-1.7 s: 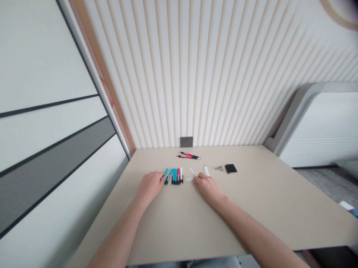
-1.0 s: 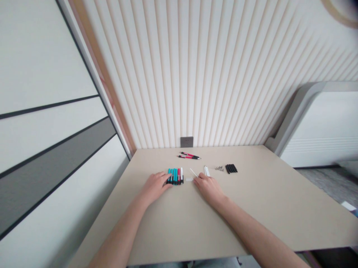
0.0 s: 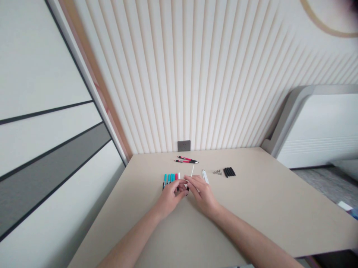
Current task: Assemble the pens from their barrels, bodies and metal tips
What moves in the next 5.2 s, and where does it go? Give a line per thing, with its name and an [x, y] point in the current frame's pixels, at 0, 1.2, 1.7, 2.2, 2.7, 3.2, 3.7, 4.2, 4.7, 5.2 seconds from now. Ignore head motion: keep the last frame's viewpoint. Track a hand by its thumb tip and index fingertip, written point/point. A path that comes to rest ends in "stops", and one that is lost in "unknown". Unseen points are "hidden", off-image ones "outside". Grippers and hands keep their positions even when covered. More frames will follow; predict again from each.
white ink refill: [192, 172] [205, 181] [200, 180] [200, 180] [202, 181] [202, 180] [202, 179] hidden hidden hidden
left hand: [188, 191]/[189, 185] [180, 187]/[183, 183] [180, 188]/[183, 185] [181, 189]/[183, 185] [181, 189]/[184, 185] [181, 190]/[185, 186] [181, 190]/[185, 186] [181, 191]/[185, 187] [184, 191]/[186, 188] [183, 190]/[184, 190]
right hand: [189, 184]/[182, 178] [211, 176]/[205, 176] [210, 178]/[204, 176] [202, 184]/[198, 182] [204, 183]/[201, 183] [205, 183]/[203, 184] [205, 183]/[203, 186] [201, 184]/[199, 184] [187, 194]/[184, 187] [192, 190]/[186, 187]

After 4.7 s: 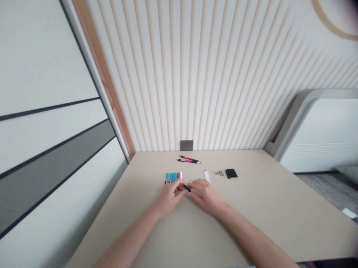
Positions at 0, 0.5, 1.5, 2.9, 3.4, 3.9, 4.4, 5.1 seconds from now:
black pen grip section: [187, 188] [190, 187] [197, 188] [192, 200] stops
left hand: [186, 191]/[188, 188] [185, 190]/[186, 190] [184, 190]/[185, 193] [185, 192]/[185, 195] [179, 183]/[181, 186] stops
right hand: [189, 194]/[186, 187] [194, 190]/[188, 187] [198, 186]/[195, 180] [202, 181]/[199, 183] [204, 186]/[204, 187] [202, 186]/[201, 185] [201, 184]/[200, 181] [201, 185]/[199, 184]

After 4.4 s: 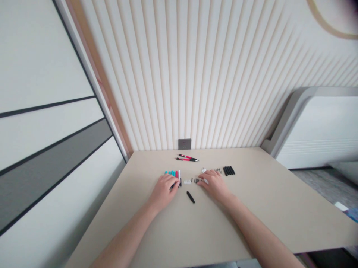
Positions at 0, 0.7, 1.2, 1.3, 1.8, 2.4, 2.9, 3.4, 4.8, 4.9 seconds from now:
black pen grip section: [191, 197] [191, 197] [191, 197] [191, 197] [191, 197] [191, 197] [191, 197] [191, 197] [240, 156] [244, 163]
right hand: [199, 182]/[198, 179] [199, 182]/[198, 182] [198, 182]/[196, 179] [197, 182]/[194, 178] [195, 182]/[191, 180] [194, 182]/[191, 182] [195, 183]/[193, 181] [195, 188]/[192, 186] [239, 157]/[238, 153] [242, 161]/[242, 158]

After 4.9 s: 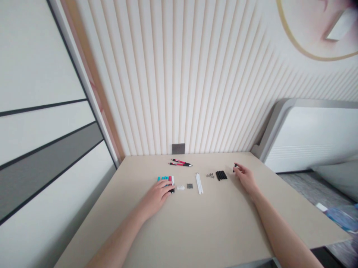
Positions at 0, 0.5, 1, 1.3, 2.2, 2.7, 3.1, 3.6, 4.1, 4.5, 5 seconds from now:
black pen grip section: [235, 167] [234, 167] [226, 174] stops
right hand: [233, 165]/[233, 162] [235, 167]/[234, 163] [227, 172]/[226, 171] [225, 174]/[226, 169] [222, 177]/[223, 168] [229, 175]/[225, 174] [228, 174]/[225, 173] [229, 172]/[226, 172] [199, 170]/[196, 169] [186, 165]/[185, 165] [186, 165]/[185, 167]

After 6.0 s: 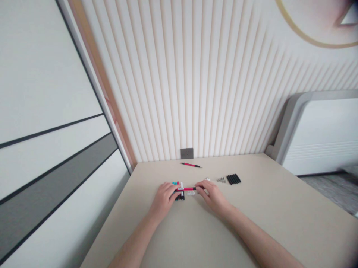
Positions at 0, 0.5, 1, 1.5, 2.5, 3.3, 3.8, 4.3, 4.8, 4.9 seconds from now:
silver metal pen tip: hidden hidden hidden hidden [201, 186] [208, 176] [227, 176] [225, 179] stops
right hand: [198, 188]/[195, 189] [201, 183]/[203, 195] [200, 187]/[199, 189] [202, 186]/[201, 191] [201, 187]/[200, 189] [211, 177]/[207, 177] [230, 176]/[227, 173] [229, 177]/[223, 172] stops

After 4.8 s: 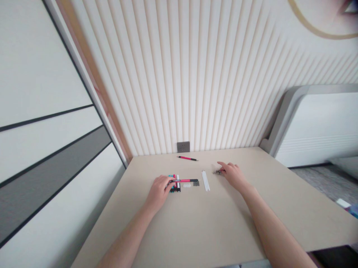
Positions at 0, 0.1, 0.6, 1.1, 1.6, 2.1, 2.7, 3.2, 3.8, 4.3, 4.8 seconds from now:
right hand: [223, 170]/[218, 163] [224, 170]/[218, 163] [207, 171]/[204, 169] [197, 180]/[199, 188] [196, 182]/[193, 181] [198, 181]/[199, 188] [199, 177]/[201, 190] [197, 184]/[199, 182] [196, 183]/[194, 183] [196, 183]/[195, 191] [196, 184]/[193, 185]

